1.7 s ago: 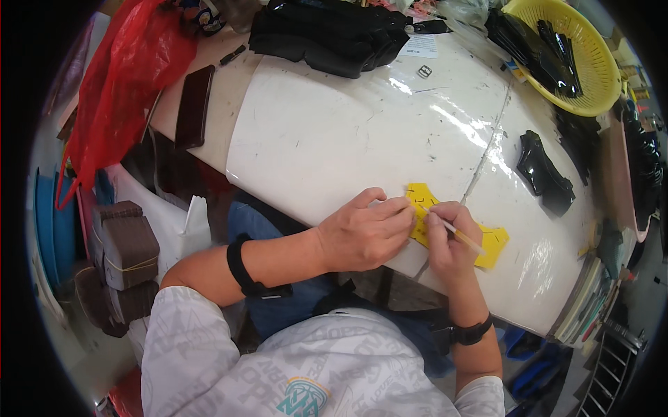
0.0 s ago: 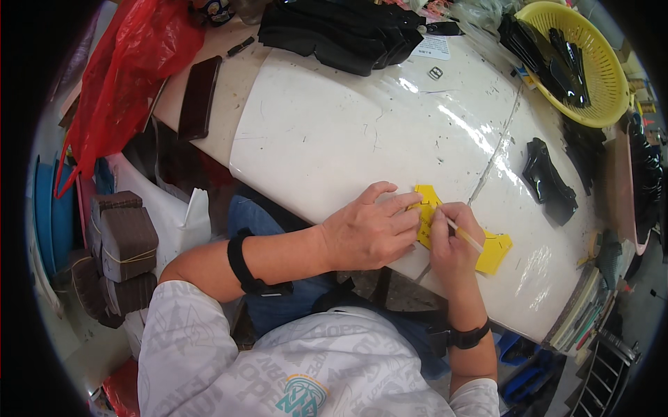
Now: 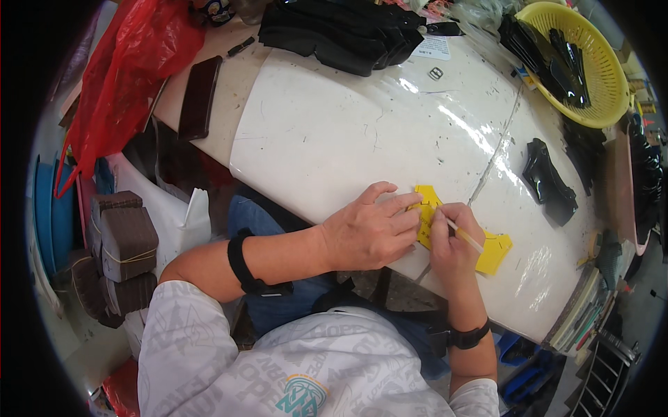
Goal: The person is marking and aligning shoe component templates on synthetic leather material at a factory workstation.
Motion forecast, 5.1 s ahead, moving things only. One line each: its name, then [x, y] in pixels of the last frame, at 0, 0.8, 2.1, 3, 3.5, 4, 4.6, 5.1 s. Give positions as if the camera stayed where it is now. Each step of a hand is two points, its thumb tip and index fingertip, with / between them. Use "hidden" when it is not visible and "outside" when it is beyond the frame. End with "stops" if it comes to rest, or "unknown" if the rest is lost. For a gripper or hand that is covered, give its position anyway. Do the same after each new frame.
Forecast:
yellow shoe pattern template: [428, 214] [439, 223] [452, 228] [460, 229] stops
thin marking pen: [461, 232] [473, 236] [483, 246] [486, 260] [481, 257] [493, 263] [503, 265] [505, 263]
left hand: [406, 245]/[410, 231] [406, 253]/[424, 228] [406, 252]/[422, 228] [427, 276]/[450, 251] [428, 275]/[448, 252] [428, 275]/[448, 252] [426, 279]/[451, 250] [426, 278]/[454, 249]
right hand: [438, 213]/[440, 212] [453, 220]/[455, 219] [467, 231]/[468, 234] [470, 242]/[470, 243] [464, 238]/[466, 238] [479, 243]/[481, 245] [488, 249]/[487, 250] [491, 245]/[490, 245]

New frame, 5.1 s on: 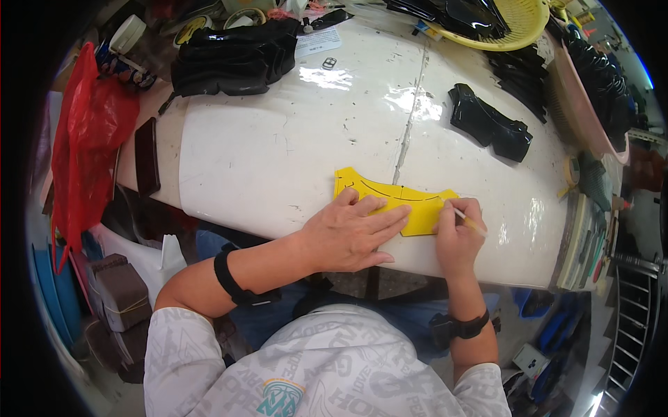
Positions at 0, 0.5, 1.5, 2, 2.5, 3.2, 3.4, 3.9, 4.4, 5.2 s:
yellow shoe pattern template: [399, 199] [399, 200] [391, 220] [500, 206] [503, 221] stops
thin marking pen: [467, 219] [485, 230] [437, 292] [535, 266] [516, 271] [449, 235] [454, 229] [459, 221] [461, 213] [534, 174]
glossy black leather piece: hidden hidden [470, 292] [470, 292] [447, 261] [406, 223] [396, 222] [393, 204] [410, 193] [497, 131]
left hand: [385, 258]/[403, 220] [384, 255]/[403, 219] [350, 202]/[359, 190] [320, 153]/[327, 147] [339, 183]/[333, 176] [319, 170]/[321, 156] [318, 162]/[324, 155] [324, 158]/[328, 150] [321, 158]/[328, 150] [317, 149]/[317, 154]
right hand: [444, 205]/[444, 206] [466, 212]/[466, 208] [418, 259]/[427, 266] [525, 235]/[533, 238] [520, 238]/[525, 234] [431, 209]/[444, 212] [436, 205]/[446, 209] [432, 203]/[446, 209] [447, 192]/[451, 186] [524, 160]/[529, 168]

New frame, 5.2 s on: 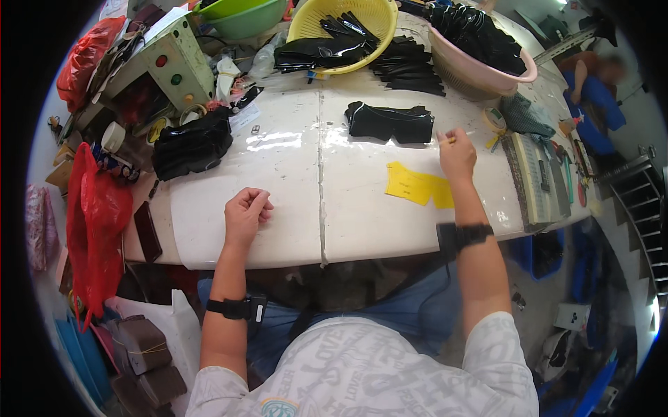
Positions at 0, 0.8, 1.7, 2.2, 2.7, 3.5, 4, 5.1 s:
yellow shoe pattern template: [424, 187] [362, 200] [334, 215] [334, 215] [334, 215] [334, 215] [334, 215] [339, 208]
thin marking pen: [450, 141] [413, 191] [399, 195] [399, 195] [399, 195] hidden hidden hidden
left hand: [265, 192]/[267, 197] [266, 193]/[269, 196] [269, 194]/[272, 197] [268, 195]/[271, 198] [267, 195]/[270, 198] [220, 181]/[225, 184] [179, 171]/[163, 171] [165, 181]/[160, 184]
right hand: [438, 135]/[448, 139] [398, 204]/[414, 191] [422, 260]/[418, 253] [448, 357]/[448, 359] [461, 364]/[461, 367] [473, 341]/[472, 347] [454, 187]/[442, 190] [385, 195]/[389, 186]

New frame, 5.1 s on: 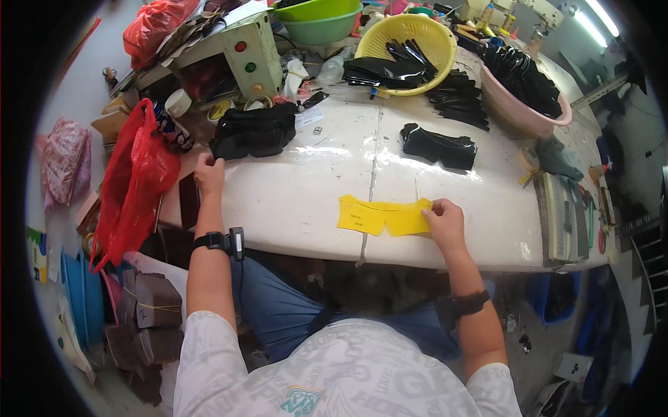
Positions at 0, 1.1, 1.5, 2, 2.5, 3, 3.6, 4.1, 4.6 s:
yellow shoe pattern template: [385, 215] [360, 218] [361, 217] [354, 222] [411, 265] [387, 251] [381, 223] [380, 215] [380, 215]
thin marking pen: hidden hidden hidden [394, 202] [415, 215] [438, 230] [436, 214] [433, 211] [430, 215]
glossy black leather piece: [250, 144] [274, 195] [276, 195] [270, 196] [347, 195] [378, 211] [380, 207] hidden hidden
left hand: [220, 158]/[214, 159] [244, 206]/[244, 195] [239, 205]/[240, 198] [234, 203]/[236, 196] [300, 194]/[302, 186] [338, 205]/[334, 195] [336, 207]/[339, 198] [344, 232]/[353, 223] [351, 245]/[361, 231]
right hand: [425, 212]/[430, 205] [403, 215]/[417, 200] [391, 224]/[408, 206] [389, 224]/[405, 201] [460, 242]/[463, 237] [431, 240]/[433, 239] [421, 221]/[423, 223] [421, 218]/[427, 221] [420, 220]/[432, 223]

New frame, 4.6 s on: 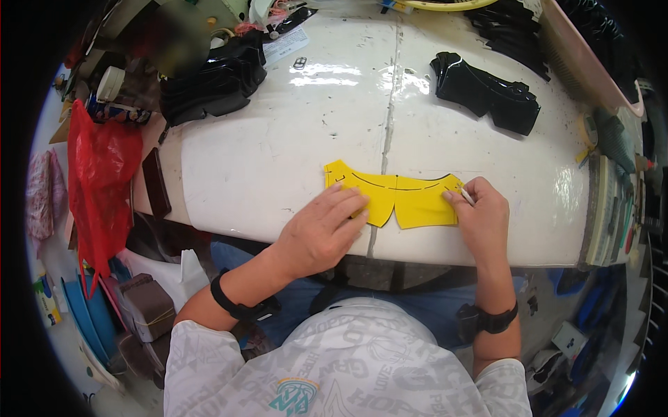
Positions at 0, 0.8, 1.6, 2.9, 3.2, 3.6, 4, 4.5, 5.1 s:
yellow shoe pattern template: [395, 197] [398, 196] [396, 196] [401, 193] [403, 190] [394, 189] [366, 181] [360, 191] [364, 195]
thin marking pen: [467, 195] [472, 191] [471, 192] [475, 181] [475, 178] [444, 182] [410, 155] [399, 169] [403, 158]
left hand: [352, 231]/[366, 214] [371, 252]/[389, 211] [387, 256]/[400, 215] [392, 249]/[403, 212] [396, 248]/[404, 212] [399, 243]/[405, 207] [402, 248]/[407, 210] [352, 236]/[352, 214] [348, 217]/[350, 210]
right hand: [450, 193]/[464, 198] [455, 190]/[462, 201] [453, 190]/[461, 191] [456, 188]/[468, 184] [456, 185]/[468, 182] [436, 184]/[424, 150] [384, 164]/[366, 150] [370, 169]/[371, 169] [373, 162]/[376, 162]

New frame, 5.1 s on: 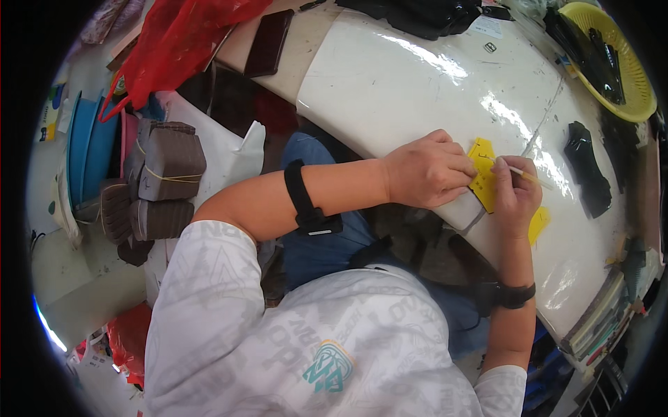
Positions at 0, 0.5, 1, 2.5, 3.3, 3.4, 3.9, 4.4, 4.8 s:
thin marking pen: [523, 173] [521, 174] [511, 173] [513, 175] [513, 174] [515, 175] [521, 186] [518, 181] [524, 193]
left hand: [460, 189]/[466, 184] [455, 188]/[464, 184] [455, 187]/[462, 184] [456, 187]/[463, 183] [455, 191]/[468, 182] [455, 196]/[471, 183] [455, 207]/[478, 183] stops
right hand: [500, 161]/[500, 161] [497, 162]/[497, 161] [490, 161]/[491, 163] [491, 162]/[491, 165] [491, 161]/[492, 165] [494, 161]/[495, 164] [504, 170]/[501, 169] [501, 168]/[500, 164] [509, 180]/[506, 181]

